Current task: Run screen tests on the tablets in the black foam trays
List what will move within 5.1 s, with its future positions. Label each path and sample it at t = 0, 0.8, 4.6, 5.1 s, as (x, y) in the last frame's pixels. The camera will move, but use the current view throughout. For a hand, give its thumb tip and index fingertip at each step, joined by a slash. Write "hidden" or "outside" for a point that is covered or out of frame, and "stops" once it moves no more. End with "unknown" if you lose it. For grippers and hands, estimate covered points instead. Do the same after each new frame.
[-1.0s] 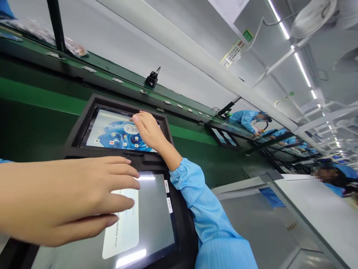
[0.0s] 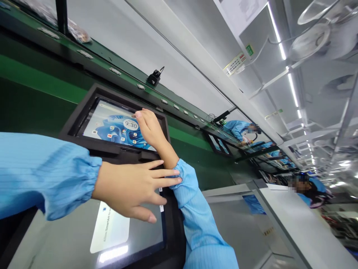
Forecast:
left hand: (153, 219)/(161, 203) (140, 196)/(133, 201) unknown
right hand: (136, 111)/(130, 120) (140, 110)/(132, 119) (160, 133)/(166, 119) (159, 137)/(168, 119)

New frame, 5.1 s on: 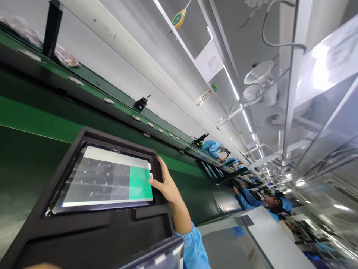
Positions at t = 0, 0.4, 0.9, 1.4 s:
black tablet with white labels: hidden (99, 254) (97, 262) outside

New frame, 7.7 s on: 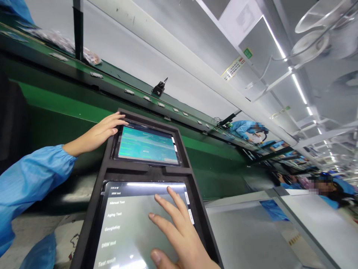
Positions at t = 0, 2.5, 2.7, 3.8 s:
black foam tray with tablets: (147, 172) (194, 135) stops
black tablet with white labels: (147, 226) (202, 137) stops
left hand: (117, 129)/(126, 124) (141, 137)/(138, 135) (143, 134)/(141, 131) (138, 129)/(137, 131)
right hand: (153, 247)/(151, 215) (196, 140)/(195, 140) (192, 139)/(188, 138) (129, 192)/(129, 170)

